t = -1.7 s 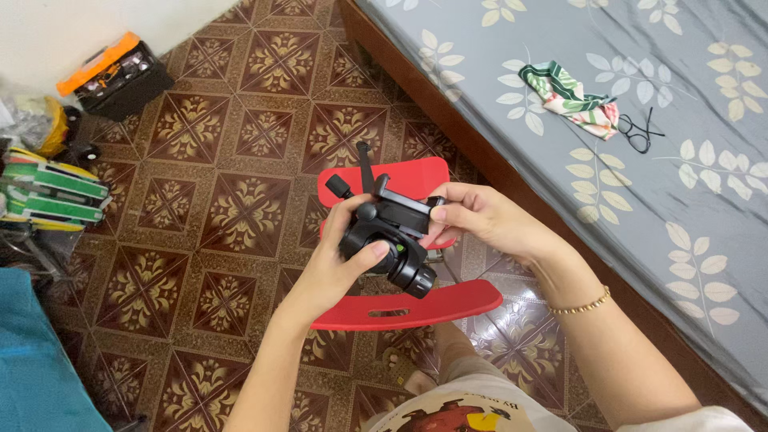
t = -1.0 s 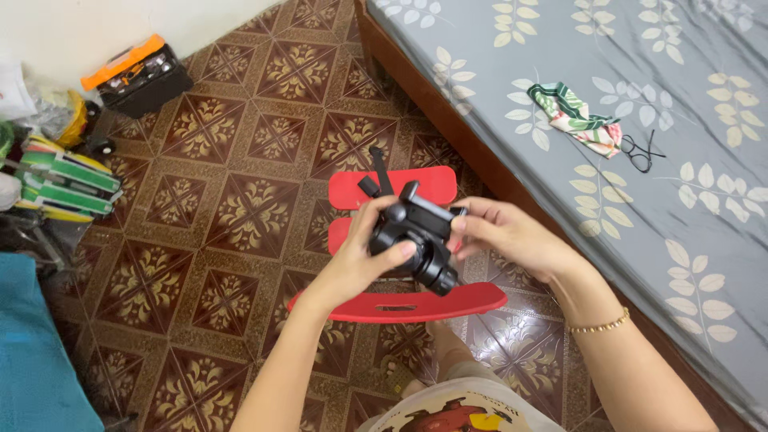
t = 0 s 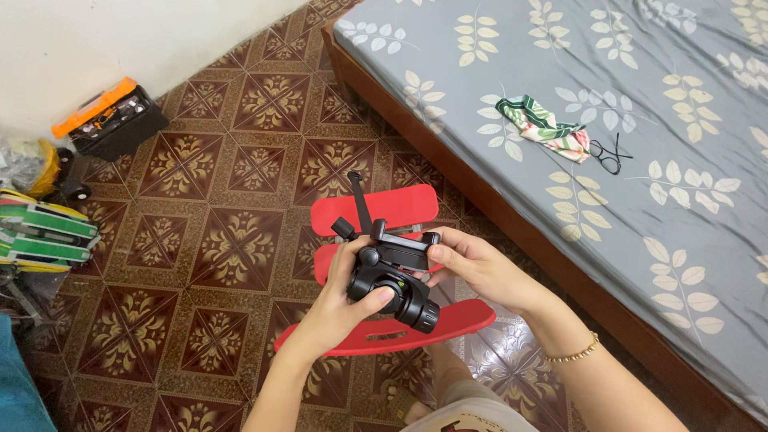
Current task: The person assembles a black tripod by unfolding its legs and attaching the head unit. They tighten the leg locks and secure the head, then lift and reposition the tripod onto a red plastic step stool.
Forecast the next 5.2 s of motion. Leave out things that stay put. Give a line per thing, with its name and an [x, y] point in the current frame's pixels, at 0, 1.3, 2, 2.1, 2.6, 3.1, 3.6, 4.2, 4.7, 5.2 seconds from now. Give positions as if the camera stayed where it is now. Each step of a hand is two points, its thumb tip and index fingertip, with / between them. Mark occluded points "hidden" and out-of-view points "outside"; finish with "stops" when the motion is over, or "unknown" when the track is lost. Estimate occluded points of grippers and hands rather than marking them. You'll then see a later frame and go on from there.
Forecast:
black tripod with phone clamp head: [386, 274] [385, 263] [376, 245] [373, 242] [368, 222] [376, 211] [384, 197] [390, 195] [390, 199] [379, 192]
left hand: [389, 294]/[372, 240] [392, 280]/[375, 238] [381, 268]/[364, 214] [369, 269]/[357, 209] [325, 206]/[324, 168] [341, 173]/[345, 169] [338, 175]/[336, 173] [334, 198]/[335, 197] [359, 167]/[356, 168] [335, 163]/[340, 159]
right hand: [432, 248]/[410, 246] [435, 238]/[420, 228] [425, 225]/[412, 216] [419, 223]/[406, 218] [410, 211]/[401, 202] [426, 188]/[414, 184] [433, 161]/[419, 165] [443, 164]/[433, 165] [443, 164]/[432, 164] [446, 154]/[434, 155]

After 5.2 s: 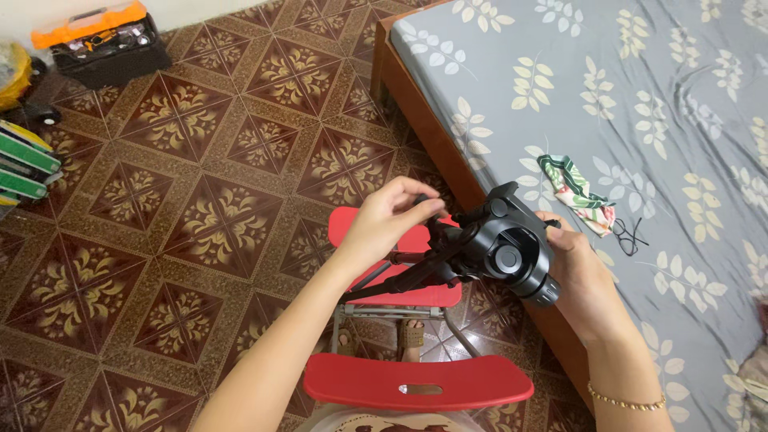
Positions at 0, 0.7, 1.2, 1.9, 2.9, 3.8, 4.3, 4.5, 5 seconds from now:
black tripod with phone clamp head: [468, 246] [473, 254] [471, 243] [459, 268] [486, 290] [491, 293] [485, 294] [480, 290] [485, 279]
left hand: [433, 203]/[432, 198] [402, 226]/[405, 222] [403, 219]/[404, 217] [424, 214]/[417, 210] [406, 285]/[403, 266] [414, 247]/[419, 236] [432, 266]/[439, 254] [422, 266]/[430, 256] [417, 246]/[424, 235]
right hand: [559, 232]/[531, 221] [564, 244]/[530, 231] [568, 242]/[530, 232] [572, 284]/[541, 261] [582, 295]/[549, 266] [584, 308]/[565, 278] [589, 303]/[567, 268] [584, 299]/[563, 268] [594, 306]/[573, 277]

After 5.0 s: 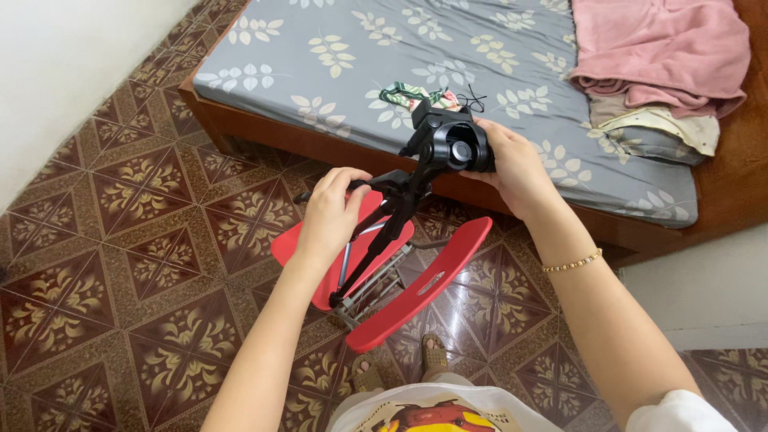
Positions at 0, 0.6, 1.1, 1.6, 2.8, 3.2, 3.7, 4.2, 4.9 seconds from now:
black tripod with phone clamp head: [422, 168] [440, 161] [441, 164] [436, 157] [417, 167] [420, 169] [444, 159] [444, 160] [420, 165]
left hand: [366, 188]/[363, 178] [462, 191]/[424, 106] [451, 188]/[419, 99] [444, 181]/[414, 95] [422, 207]/[402, 164] [418, 212]/[403, 171] [440, 190]/[437, 163] [446, 191]/[441, 176] [414, 226]/[379, 165]
right hand: [488, 123]/[466, 121] [500, 128]/[476, 122] [503, 137]/[478, 129] [496, 129]/[473, 124] [485, 115]/[459, 124] [487, 129]/[465, 131] [476, 157]/[483, 126] [483, 154]/[487, 143] [492, 116]/[480, 141]

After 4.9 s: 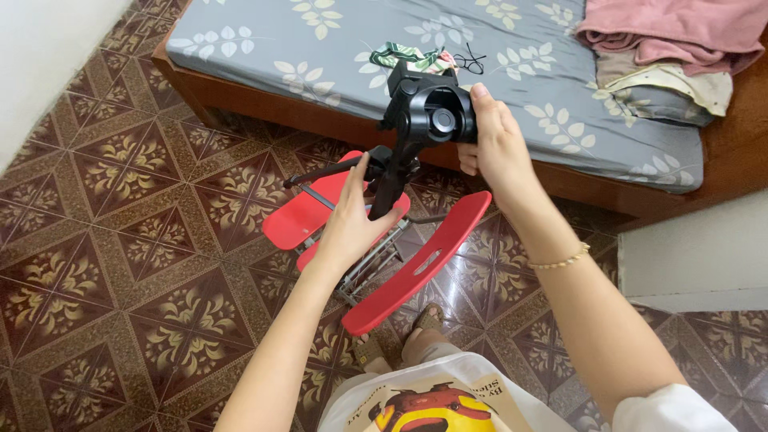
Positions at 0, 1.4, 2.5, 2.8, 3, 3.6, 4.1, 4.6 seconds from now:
black tripod with phone clamp head: [406, 146] [418, 153] [434, 149] [421, 157] [414, 152] [417, 150] [412, 154] [392, 148]
left hand: [402, 212]/[361, 148] [415, 230]/[392, 181] [429, 174]/[440, 100] [417, 185]/[415, 118] [413, 189]/[403, 117] [410, 201]/[374, 108] [405, 192]/[395, 99] [381, 170]/[386, 86]
right hand: [483, 89]/[471, 117] [450, 154]/[472, 90] [456, 157]/[465, 95] [442, 168]/[454, 106] [434, 174]/[448, 111] [429, 175]/[450, 113] [468, 127]/[468, 124] [461, 138]/[468, 118]

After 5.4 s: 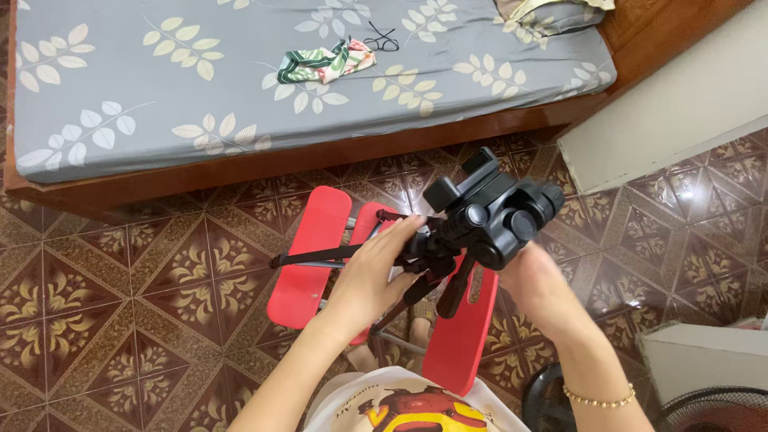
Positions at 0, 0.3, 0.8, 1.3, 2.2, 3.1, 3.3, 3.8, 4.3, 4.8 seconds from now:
black tripod with phone clamp head: [456, 238] [438, 239] [406, 234] [388, 230] [380, 212] [361, 225] [376, 212] [388, 218] [384, 218] [373, 208]
left hand: [411, 279]/[417, 219] [394, 275]/[403, 218] [372, 257]/[384, 224] [378, 274]/[362, 227] [358, 265]/[346, 247] [353, 279]/[340, 256] [364, 268]/[353, 250] [373, 272]/[357, 260] [370, 271]/[356, 258] [365, 267]/[349, 243]
right hand: [513, 244]/[487, 226] [431, 304]/[432, 237] [410, 291]/[399, 236] [406, 270]/[396, 244] [410, 226]/[408, 222] [396, 232]/[383, 223] [415, 214]/[400, 199] [404, 267]/[400, 247] [396, 271]/[392, 271] [420, 252]/[409, 236]

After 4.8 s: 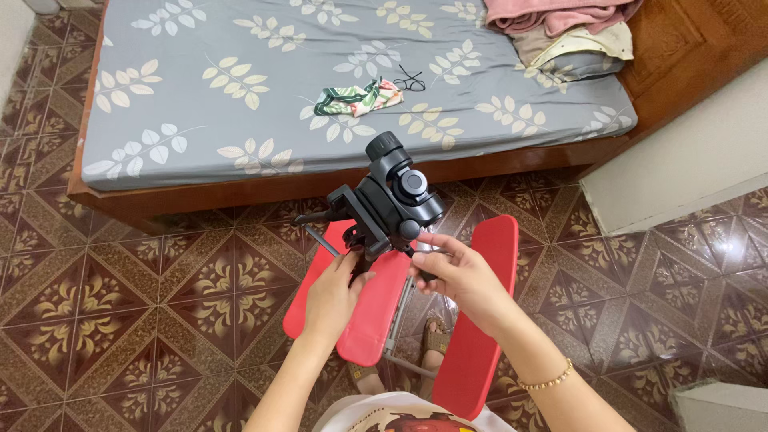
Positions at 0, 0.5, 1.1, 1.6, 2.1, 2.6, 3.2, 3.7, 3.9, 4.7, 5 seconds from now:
black tripod with phone clamp head: [382, 218] [379, 214] [384, 203] [395, 212] [407, 219] [402, 217] [406, 217] [408, 210] [408, 211] [408, 222] [412, 230]
left hand: [372, 274]/[359, 251] [371, 270]/[358, 253] [376, 243]/[372, 245] [387, 253]/[383, 250] [394, 257]/[381, 257] [390, 255]/[378, 254] [400, 254]/[374, 253] [409, 237]/[388, 182] [428, 243]/[432, 222] [421, 243]/[418, 234] [423, 252]/[423, 239]
right hand: [422, 258]/[413, 244] [423, 249]/[419, 259] [416, 256]/[399, 276] [422, 257]/[423, 287] [410, 265]/[416, 265] [419, 295]/[416, 273] [420, 291]/[431, 270] [433, 297]/[430, 278] [427, 298]/[436, 273] [438, 301]/[440, 279] [436, 310]/[440, 286]

